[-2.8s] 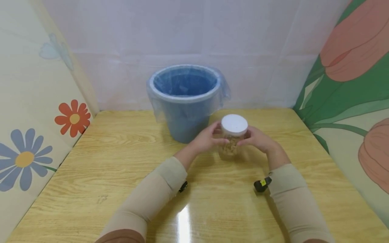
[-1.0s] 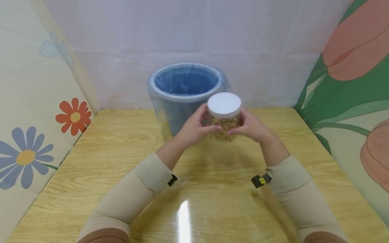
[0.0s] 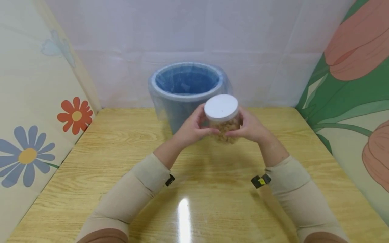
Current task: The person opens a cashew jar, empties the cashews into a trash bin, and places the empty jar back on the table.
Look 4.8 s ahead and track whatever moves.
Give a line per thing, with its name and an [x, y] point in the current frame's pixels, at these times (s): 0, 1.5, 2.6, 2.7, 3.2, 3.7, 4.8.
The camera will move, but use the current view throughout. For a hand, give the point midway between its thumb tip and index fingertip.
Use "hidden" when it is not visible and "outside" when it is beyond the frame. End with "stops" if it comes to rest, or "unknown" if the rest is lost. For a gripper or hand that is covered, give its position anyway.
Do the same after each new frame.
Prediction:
clear plastic cashew jar: [224, 128] [224, 133] [225, 134] [225, 134] [226, 131] [225, 135] [222, 137]
white round jar lid: [221, 107] [214, 115] [215, 116] [216, 116] [215, 114] [217, 114] [214, 117]
right hand: [217, 120] [212, 126] [213, 126] [213, 126] [214, 124] [215, 124] [212, 126]

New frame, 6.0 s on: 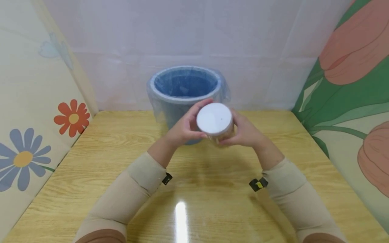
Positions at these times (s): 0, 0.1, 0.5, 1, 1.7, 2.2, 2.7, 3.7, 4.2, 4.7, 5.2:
clear plastic cashew jar: [222, 138] [222, 138] [220, 143] [220, 138] [220, 133] [219, 136] [217, 143] [218, 128] [218, 134] [217, 141] [218, 135]
white round jar lid: [214, 119] [213, 121] [213, 123] [211, 119] [211, 115] [210, 117] [209, 122] [210, 109] [210, 115] [208, 120] [210, 116]
left hand: [203, 116] [203, 116] [205, 121] [204, 118] [203, 114] [200, 115] [199, 117] [200, 107] [198, 112] [201, 118] [202, 114]

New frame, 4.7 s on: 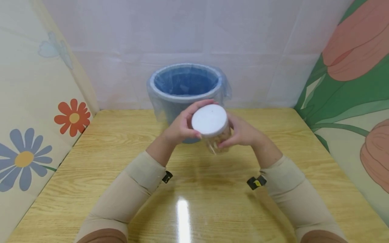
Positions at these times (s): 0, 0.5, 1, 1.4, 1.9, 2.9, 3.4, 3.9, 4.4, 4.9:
clear plastic cashew jar: [218, 140] [219, 134] [219, 128] [220, 128] [221, 134] [221, 133] [221, 129] [221, 127] [223, 130] [223, 139]
white round jar lid: [209, 119] [210, 115] [210, 109] [212, 109] [213, 113] [213, 113] [212, 109] [213, 107] [216, 109] [216, 117]
left hand: [201, 117] [202, 113] [202, 107] [200, 107] [200, 110] [202, 111] [201, 108] [201, 106] [200, 107] [202, 114]
right hand: [208, 129] [208, 124] [208, 120] [209, 120] [211, 124] [210, 123] [210, 120] [211, 119] [212, 120] [214, 129]

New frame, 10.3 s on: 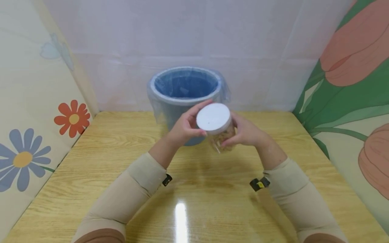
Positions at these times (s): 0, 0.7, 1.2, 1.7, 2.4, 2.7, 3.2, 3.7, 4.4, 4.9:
clear plastic cashew jar: [222, 138] [222, 134] [222, 134] [223, 139] [222, 142] [221, 142] [221, 137] [220, 129] [222, 128] [222, 132]
white round jar lid: [213, 117] [213, 115] [214, 114] [217, 116] [215, 119] [214, 120] [212, 116] [212, 110] [213, 109] [216, 112]

